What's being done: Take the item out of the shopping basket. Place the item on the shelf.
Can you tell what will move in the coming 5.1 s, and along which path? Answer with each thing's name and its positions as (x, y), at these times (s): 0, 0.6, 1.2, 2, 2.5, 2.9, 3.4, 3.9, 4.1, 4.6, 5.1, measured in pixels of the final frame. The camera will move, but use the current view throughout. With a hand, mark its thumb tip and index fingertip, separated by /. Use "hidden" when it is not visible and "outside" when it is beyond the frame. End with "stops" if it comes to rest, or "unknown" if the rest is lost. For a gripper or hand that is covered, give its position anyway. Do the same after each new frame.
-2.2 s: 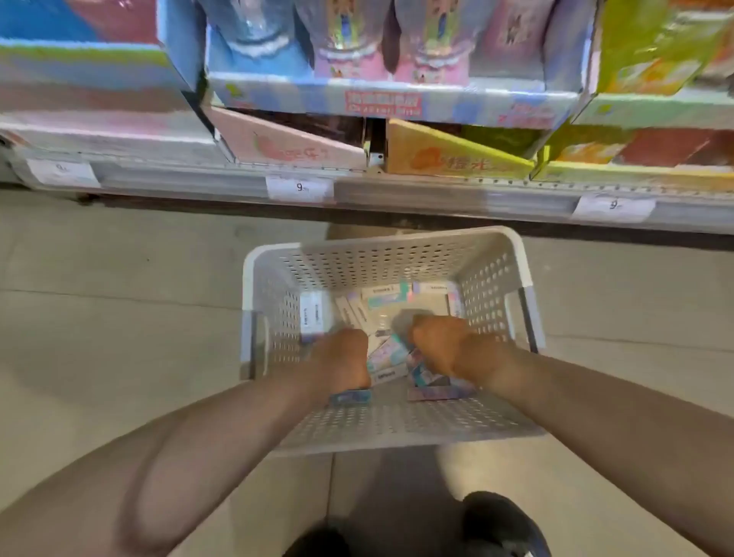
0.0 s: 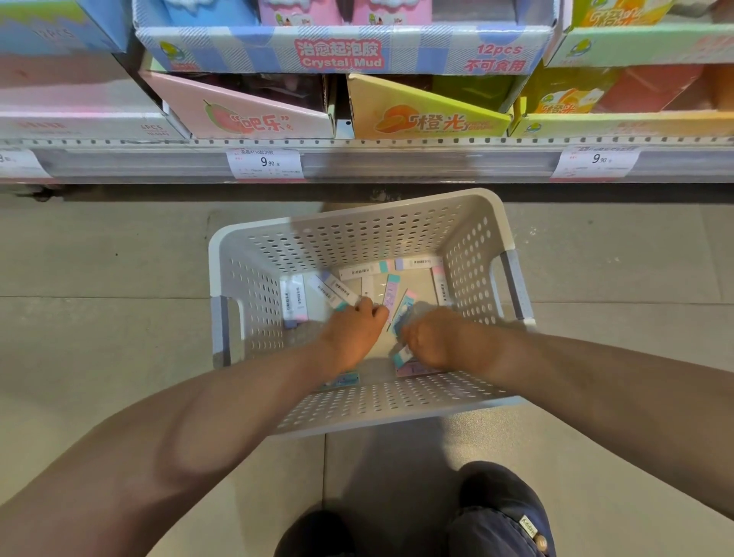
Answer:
bunch of pastel stick erasers: (342, 294) (335, 282) hidden hidden (328, 282) (288, 247) hidden hidden hidden hidden hidden
bunch of pastel stick erasers: (406, 327) (388, 306) (389, 319) (381, 303) (380, 297) (388, 226) hidden hidden hidden hidden hidden
left hand: (357, 321)/(373, 307) (375, 305)/(364, 302) (331, 292)/(324, 256) (342, 291)/(322, 275) (341, 291)/(332, 277) (319, 251)/(311, 229) unknown
right hand: (413, 345)/(409, 335) (405, 300)/(390, 292) (407, 326)/(393, 311) (399, 293)/(380, 287) (388, 314)/(389, 299) (354, 237)/(369, 247) unknown

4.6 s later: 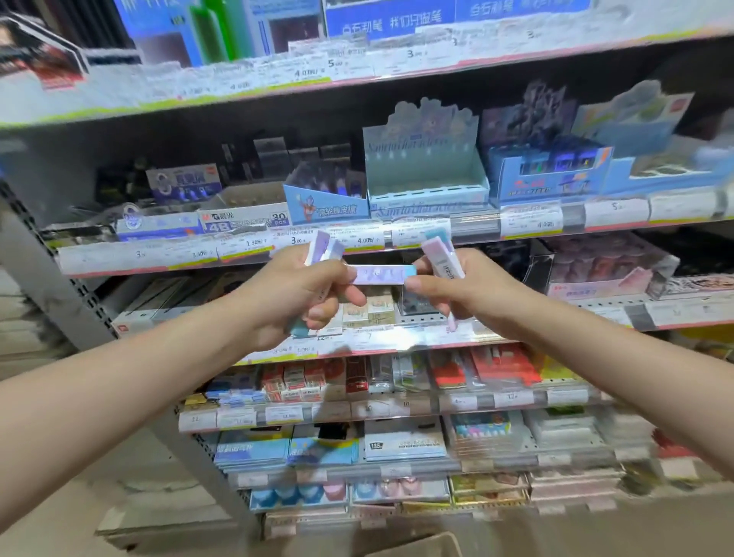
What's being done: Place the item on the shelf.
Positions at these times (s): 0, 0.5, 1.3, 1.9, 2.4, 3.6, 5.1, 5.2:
bunch of pastel stick erasers: (318, 264) (376, 244) (375, 194) (358, 207) (358, 210) (358, 208) (358, 162) (360, 170)
bunch of pastel stick erasers: (443, 266) (462, 184) (432, 111) (396, 121) (378, 133) (384, 156) (419, 110) (411, 114)
purple and teal stick eraser: (382, 274) (417, 225) (418, 156) (386, 157) (376, 166) (379, 176) hidden hidden
left hand: (352, 273)/(346, 278) (408, 251)/(421, 241) (362, 199)/(375, 184) (335, 199)/(377, 185) (337, 200)/(381, 182) (341, 200)/(384, 181) (372, 166)/(357, 174) (359, 170)/(352, 172)
right hand: (402, 282)/(412, 283) (418, 195)/(423, 202) (415, 130)/(430, 141) (379, 132)/(392, 135) (364, 146)/(380, 145) (382, 159)/(370, 140) (393, 112)/(384, 142) (388, 129)/(383, 155)

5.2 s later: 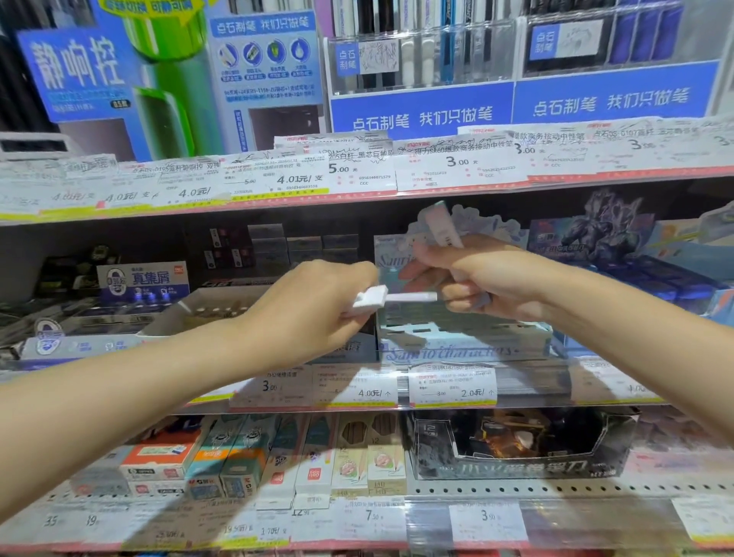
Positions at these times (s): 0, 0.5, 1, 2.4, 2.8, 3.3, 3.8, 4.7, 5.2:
bunch of pastel stick erasers: (367, 301) (375, 305) (360, 327) (354, 312) (347, 261) (345, 262) (344, 258) (351, 329) (351, 324)
bunch of pastel stick erasers: (443, 230) (427, 245) (409, 245) (424, 256) (415, 267) (414, 285) (424, 245) (410, 267) (423, 263)
blue and pink stick eraser: (407, 297) (415, 296) (396, 282) (393, 293) hidden hidden hidden hidden hidden
blue and pink stick eraser: hidden hidden hidden hidden hidden (407, 318) (412, 288) (393, 292) (394, 298)
left hand: (366, 302)/(355, 304) (354, 291)/(364, 280) (319, 358)/(373, 325) (345, 323)/(349, 324) (405, 257)/(377, 297) (397, 290)/(349, 325) (354, 280)/(347, 299) (337, 327)/(403, 310) (340, 331)/(391, 314)
right hand: (409, 248)/(400, 279) (404, 296)/(397, 288) (392, 264)/(394, 241) (395, 279)/(388, 269) (396, 307)/(420, 307) (385, 304)/(423, 329) (403, 277)/(385, 250) (388, 283)/(394, 268) (388, 270)/(418, 290)

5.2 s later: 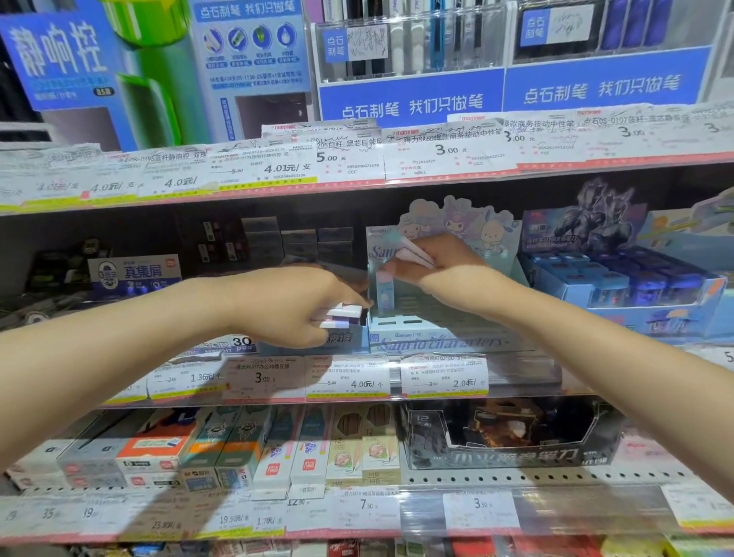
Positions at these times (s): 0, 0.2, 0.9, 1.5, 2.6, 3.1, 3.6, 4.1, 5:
bunch of pastel stick erasers: (343, 316) (342, 283) (364, 265) (347, 259) (345, 319) (343, 320) (344, 317) (352, 248) (352, 276)
bunch of pastel stick erasers: (415, 254) (427, 268) (420, 258) (414, 257) (401, 265) (395, 268) (411, 259) (432, 254) (399, 271)
pink and teal stick eraser: hidden hidden (400, 268) (379, 289) (385, 289) (381, 292) (386, 294) (387, 295) hidden
left hand: (332, 323)/(384, 306) (344, 297)/(345, 297) (397, 296)/(392, 299) (379, 290)/(360, 312) (325, 315)/(390, 297) (326, 316)/(391, 295) (327, 323)/(387, 304) (390, 264)/(371, 285) (350, 287)/(346, 294)
right hand: (380, 261)/(410, 282) (407, 229)/(391, 259) (412, 224)/(383, 247) (381, 289)/(390, 288) (386, 274)/(384, 254) (381, 279)/(384, 273) (388, 270)/(389, 278) (416, 220)/(400, 248) (393, 269)/(393, 228)

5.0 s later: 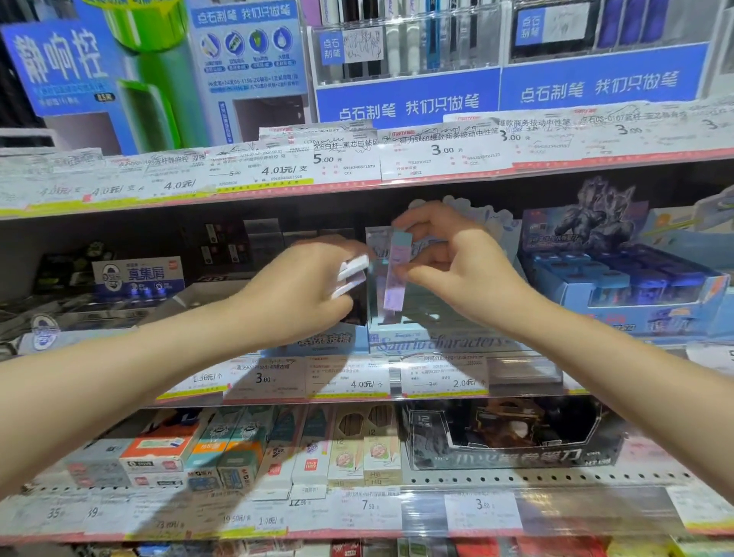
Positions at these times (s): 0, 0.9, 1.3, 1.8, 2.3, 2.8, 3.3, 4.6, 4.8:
bunch of pastel stick erasers: (350, 276) (341, 306) (341, 306) (331, 290) (310, 313) (329, 266) (359, 290) stops
bunch of pastel stick erasers: (397, 271) (383, 296) stops
pink and purple stick eraser: hidden hidden hidden hidden (366, 273) (383, 257) (420, 259) (407, 282) (407, 280)
left hand: (349, 287)/(344, 294) (319, 313)/(319, 310) (323, 314)/(367, 295) (379, 302)/(371, 309) (371, 239)/(378, 283) (386, 277)/(363, 297) (338, 292)/(352, 288) (337, 289)/(404, 250) (339, 289)/(402, 253)
right hand: (391, 269)/(390, 228) (381, 301)/(373, 283) (426, 288)/(379, 283) (362, 260)/(361, 263) (392, 246)/(397, 251) (384, 254)/(387, 229) (421, 245)/(417, 223) (429, 267)/(407, 262) (434, 264)/(404, 258)

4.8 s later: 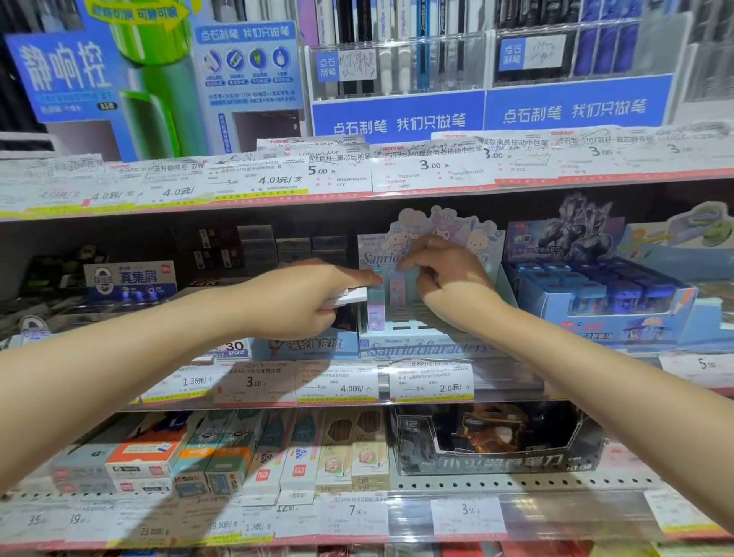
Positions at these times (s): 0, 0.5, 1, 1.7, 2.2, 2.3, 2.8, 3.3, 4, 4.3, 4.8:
bunch of pastel stick erasers: (349, 296) (335, 285) (295, 283) (333, 279) (338, 300) (337, 300) (337, 295) (336, 290) (335, 314) (323, 289) (328, 271)
purple and teal stick eraser: hidden (347, 277) (372, 260) (412, 275) (401, 280) (400, 280) (398, 288) (398, 293) hidden hidden hidden
purple and teal stick eraser: hidden hidden hidden hidden hidden hidden hidden hidden (357, 288) (374, 281) (385, 306)
left hand: (330, 295)/(392, 262) (370, 317)/(355, 321) (355, 266)/(335, 296) (337, 279)/(372, 261) (325, 296)/(390, 265) (325, 298)/(390, 266) (324, 295)/(391, 264) (331, 290)/(388, 266) (393, 331)/(381, 337) (382, 302)/(377, 313) (370, 291)/(370, 303)
right hand: (422, 272)/(394, 266) (347, 275)/(342, 262) (395, 259)/(400, 255) (413, 265)/(389, 232) (401, 277)/(398, 252) (401, 279)/(398, 255) (420, 271)/(394, 266) (431, 269)/(393, 261) (359, 300)/(347, 282) (377, 276)/(374, 267) (383, 303)/(358, 271)

